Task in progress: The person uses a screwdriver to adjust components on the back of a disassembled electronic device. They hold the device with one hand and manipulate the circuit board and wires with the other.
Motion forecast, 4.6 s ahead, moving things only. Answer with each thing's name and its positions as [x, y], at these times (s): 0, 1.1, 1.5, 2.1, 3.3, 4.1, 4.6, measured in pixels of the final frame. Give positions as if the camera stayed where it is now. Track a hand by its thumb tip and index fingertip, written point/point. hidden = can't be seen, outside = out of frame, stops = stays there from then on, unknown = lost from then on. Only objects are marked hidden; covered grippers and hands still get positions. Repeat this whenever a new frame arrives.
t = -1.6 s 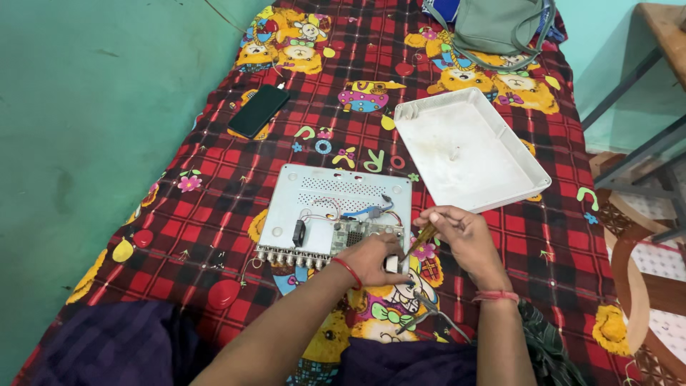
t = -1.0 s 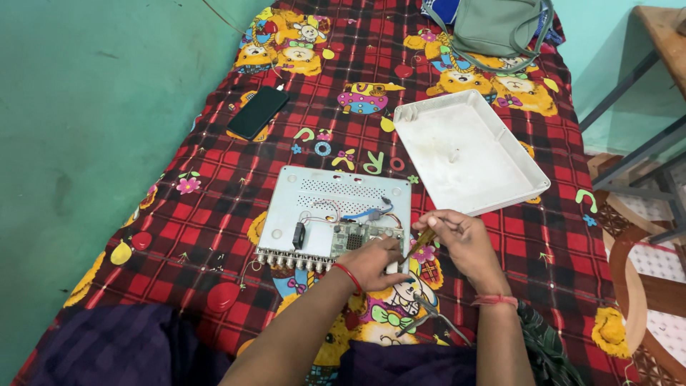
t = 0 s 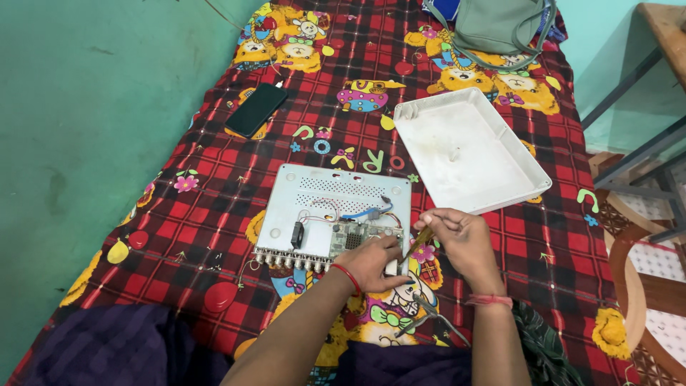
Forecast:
left hand: [407, 282]/[398, 259] [407, 281]/[397, 261] [411, 261]/[403, 256] stops

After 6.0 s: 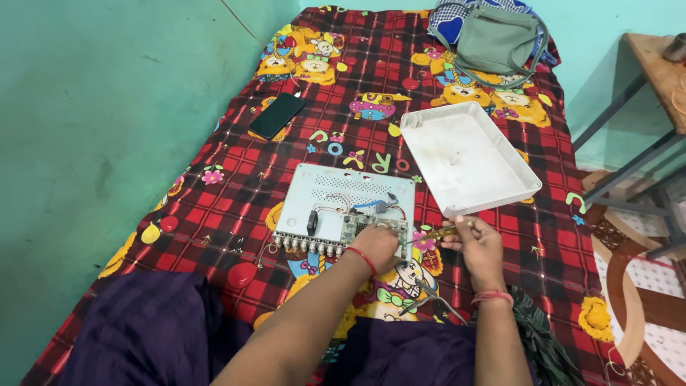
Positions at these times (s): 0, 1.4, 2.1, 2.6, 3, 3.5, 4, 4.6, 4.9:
left hand: [400, 264]/[390, 251] [394, 261]/[392, 237] stops
right hand: [460, 218]/[452, 220] [444, 210]/[440, 210] [435, 213]/[434, 215] [432, 213]/[431, 216] [431, 214]/[430, 216] [431, 214]/[429, 216] [430, 215]/[430, 216] [431, 216]/[431, 215] [428, 217]/[424, 216]

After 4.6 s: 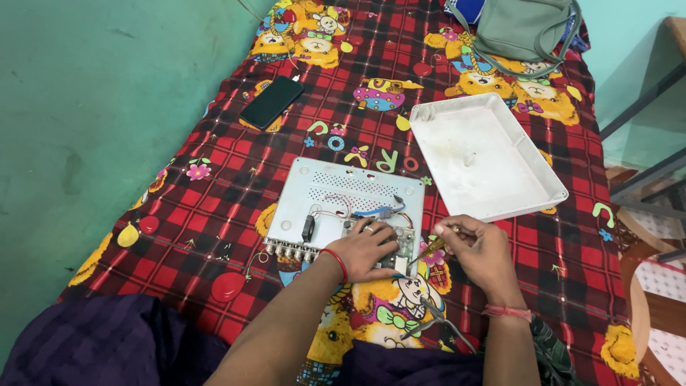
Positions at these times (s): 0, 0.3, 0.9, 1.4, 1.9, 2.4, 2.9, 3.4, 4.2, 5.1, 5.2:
left hand: [395, 274]/[393, 248] [395, 274]/[391, 249] [395, 274]/[392, 247] [395, 274]/[392, 247] [397, 272]/[396, 246] [430, 256]/[429, 243] [425, 256]/[429, 244] [422, 261]/[426, 247] [420, 251]/[424, 242] stops
right hand: [439, 230]/[438, 227] [435, 230]/[430, 228] [429, 235]/[419, 229] [425, 235]/[420, 226] [430, 231]/[424, 221] [429, 230]/[421, 222] [438, 231]/[428, 223] [435, 238]/[430, 228] [442, 229]/[428, 214] [438, 230]/[422, 218] [434, 238]/[422, 221]

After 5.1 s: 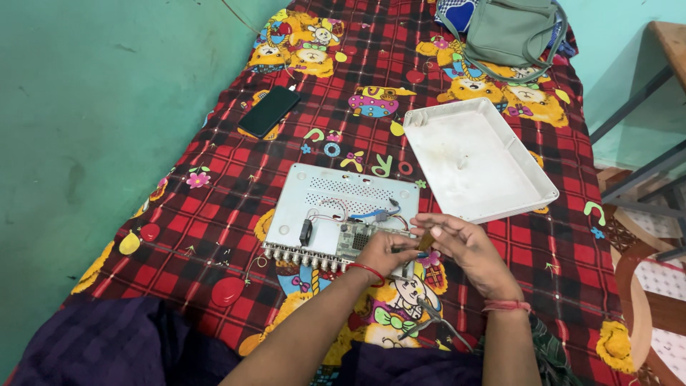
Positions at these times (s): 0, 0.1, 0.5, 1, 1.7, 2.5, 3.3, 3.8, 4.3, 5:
right hand: [433, 232]/[418, 220] [429, 239]/[418, 223] [423, 241]/[417, 229] [426, 234]/[416, 226] [431, 229]/[415, 227] [433, 236]/[425, 231] [427, 238]/[426, 233] [429, 233]/[426, 232] [432, 235]/[415, 236] [428, 235]/[421, 231]

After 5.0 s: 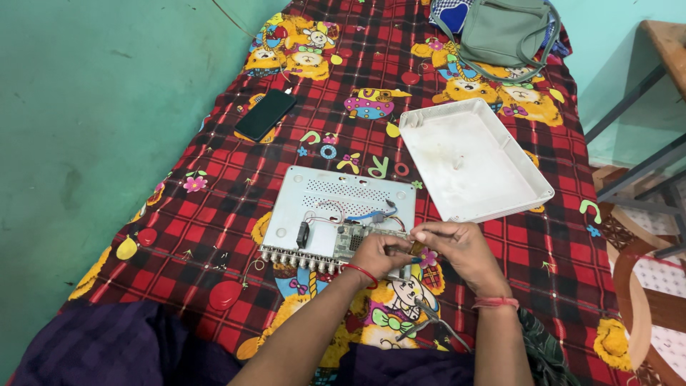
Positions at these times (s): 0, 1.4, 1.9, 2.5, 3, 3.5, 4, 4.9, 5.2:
yellow-handled screwdriver: [416, 249] [403, 235] [399, 235] [377, 211] [359, 215] stops
left hand: [410, 262]/[411, 251] [343, 242]/[339, 212] stops
right hand: [422, 236]/[416, 231] [418, 220]/[412, 216] [411, 225]/[406, 217] [385, 209]/[383, 194] [359, 219]/[356, 207] stops

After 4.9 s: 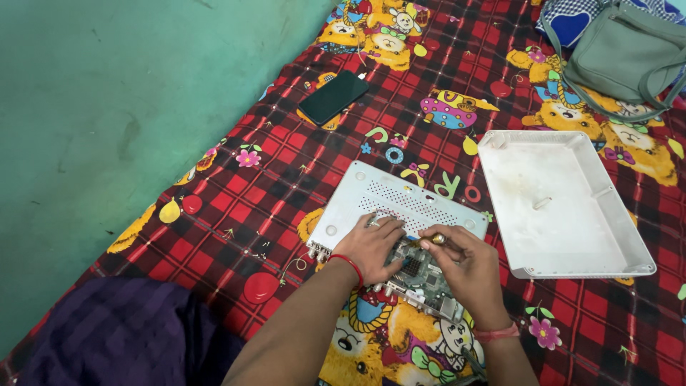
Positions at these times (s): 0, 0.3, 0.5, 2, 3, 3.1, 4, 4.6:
yellow-handled screwdriver: [427, 241] [427, 241] [427, 241] [443, 244] stops
right hand: [426, 247]/[424, 231] [425, 246]/[425, 231] [427, 245]/[426, 231] [452, 235]/[456, 225] [451, 237]/[452, 220] [451, 238]/[452, 219] [440, 241]/[441, 224] [446, 232]/[444, 219]

